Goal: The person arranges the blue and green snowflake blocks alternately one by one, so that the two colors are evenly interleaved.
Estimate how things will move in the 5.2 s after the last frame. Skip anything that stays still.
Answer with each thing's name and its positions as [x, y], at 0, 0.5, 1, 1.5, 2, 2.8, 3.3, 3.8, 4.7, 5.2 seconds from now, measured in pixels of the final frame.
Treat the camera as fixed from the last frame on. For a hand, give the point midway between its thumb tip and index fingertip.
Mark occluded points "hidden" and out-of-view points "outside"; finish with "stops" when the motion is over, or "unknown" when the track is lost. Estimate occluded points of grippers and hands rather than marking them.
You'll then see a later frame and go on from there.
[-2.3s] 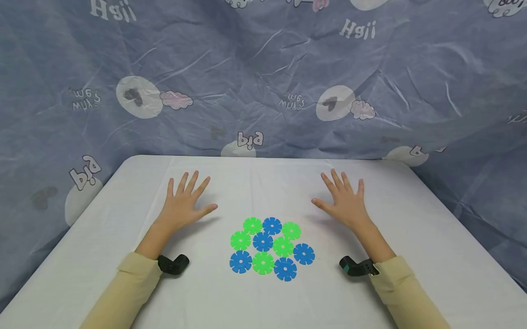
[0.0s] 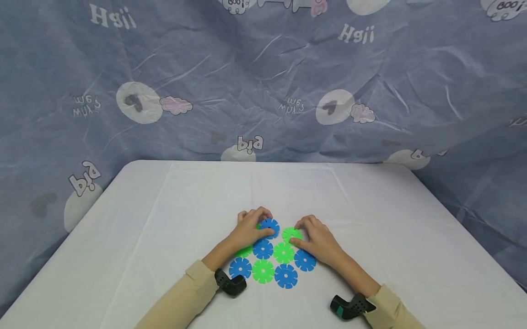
blue snowflake block: [269, 228] [244, 216] [225, 215] stops
green snowflake block: [292, 236] [293, 233] [293, 232] [293, 231] [293, 230] [271, 213] [249, 210] [246, 214] stops
left hand: [279, 225] [255, 210] [232, 208] [229, 207] [230, 209] [234, 215] stops
right hand: [299, 235] [299, 233] [298, 229] [297, 228] [298, 228] [275, 210] [255, 205] [252, 211] [255, 219] [270, 249]

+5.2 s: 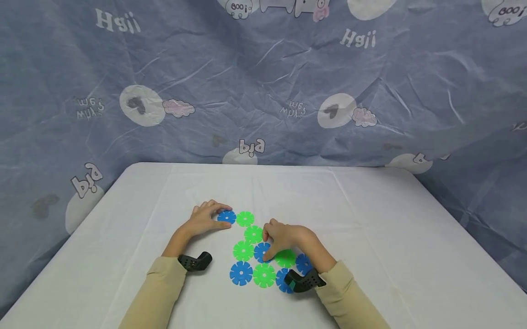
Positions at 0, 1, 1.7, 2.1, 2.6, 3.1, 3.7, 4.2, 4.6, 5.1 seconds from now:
blue snowflake block: [263, 252] [263, 216] stops
green snowflake block: [254, 235] [254, 235] [254, 235] [254, 235] [254, 235] [254, 234] [259, 235] [285, 218] stops
right hand: [271, 253] [269, 211] [269, 213] [269, 216] [263, 222] [258, 234] [264, 231] [288, 214] [289, 214] [290, 219]

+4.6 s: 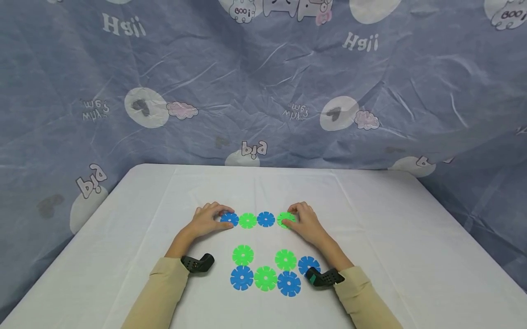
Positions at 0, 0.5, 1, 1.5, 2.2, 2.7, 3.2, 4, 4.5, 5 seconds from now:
blue snowflake block: [242, 278] [242, 278] [242, 278] [242, 278] [242, 278] [242, 278] [242, 278] [261, 249] [301, 214] [302, 218]
right hand: [291, 217] [292, 221] [290, 221] [289, 220] [280, 224] [250, 267] [241, 280] [261, 247] [303, 212] [306, 215]

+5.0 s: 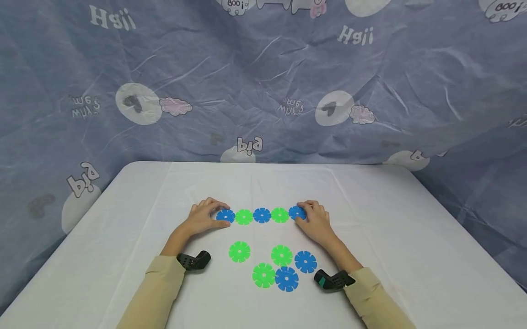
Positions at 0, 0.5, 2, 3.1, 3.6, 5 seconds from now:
green snowflake block: [282, 255] [282, 255] [305, 220] [317, 215] stops
right hand: [302, 211] [302, 214] [304, 218] [319, 213] [321, 213] [311, 260]

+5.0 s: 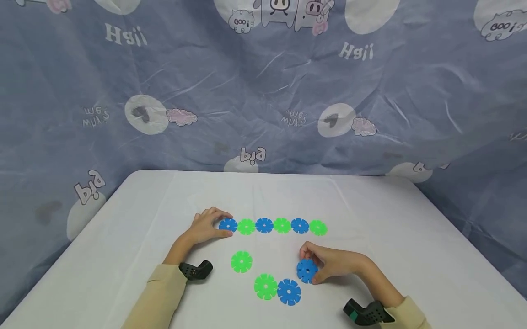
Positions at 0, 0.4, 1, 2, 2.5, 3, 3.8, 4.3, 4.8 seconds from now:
blue snowflake block: [307, 271] [308, 263] [319, 234] [339, 227] stops
green snowflake block: [266, 287] [266, 287] [266, 287] [266, 287] [266, 287] [266, 287] [266, 287] [266, 287] [273, 277]
right hand: [313, 272] [313, 260] [321, 227] [346, 223] [343, 226] [342, 223] [286, 265] [269, 289] [277, 276]

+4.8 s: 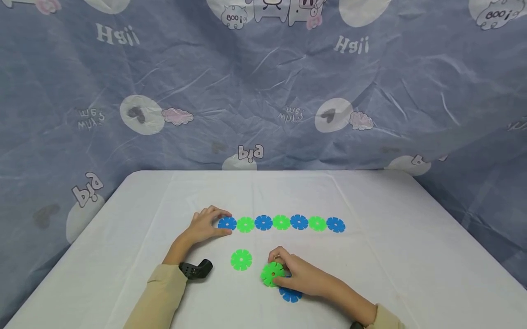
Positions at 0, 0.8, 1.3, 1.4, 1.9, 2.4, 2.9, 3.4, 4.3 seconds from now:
green snowflake block: [273, 274] [336, 219] [358, 220] [357, 222] stops
right hand: [276, 272] [339, 214] [363, 215] [362, 217] [360, 220] [359, 221] [362, 220] [359, 220] [354, 217]

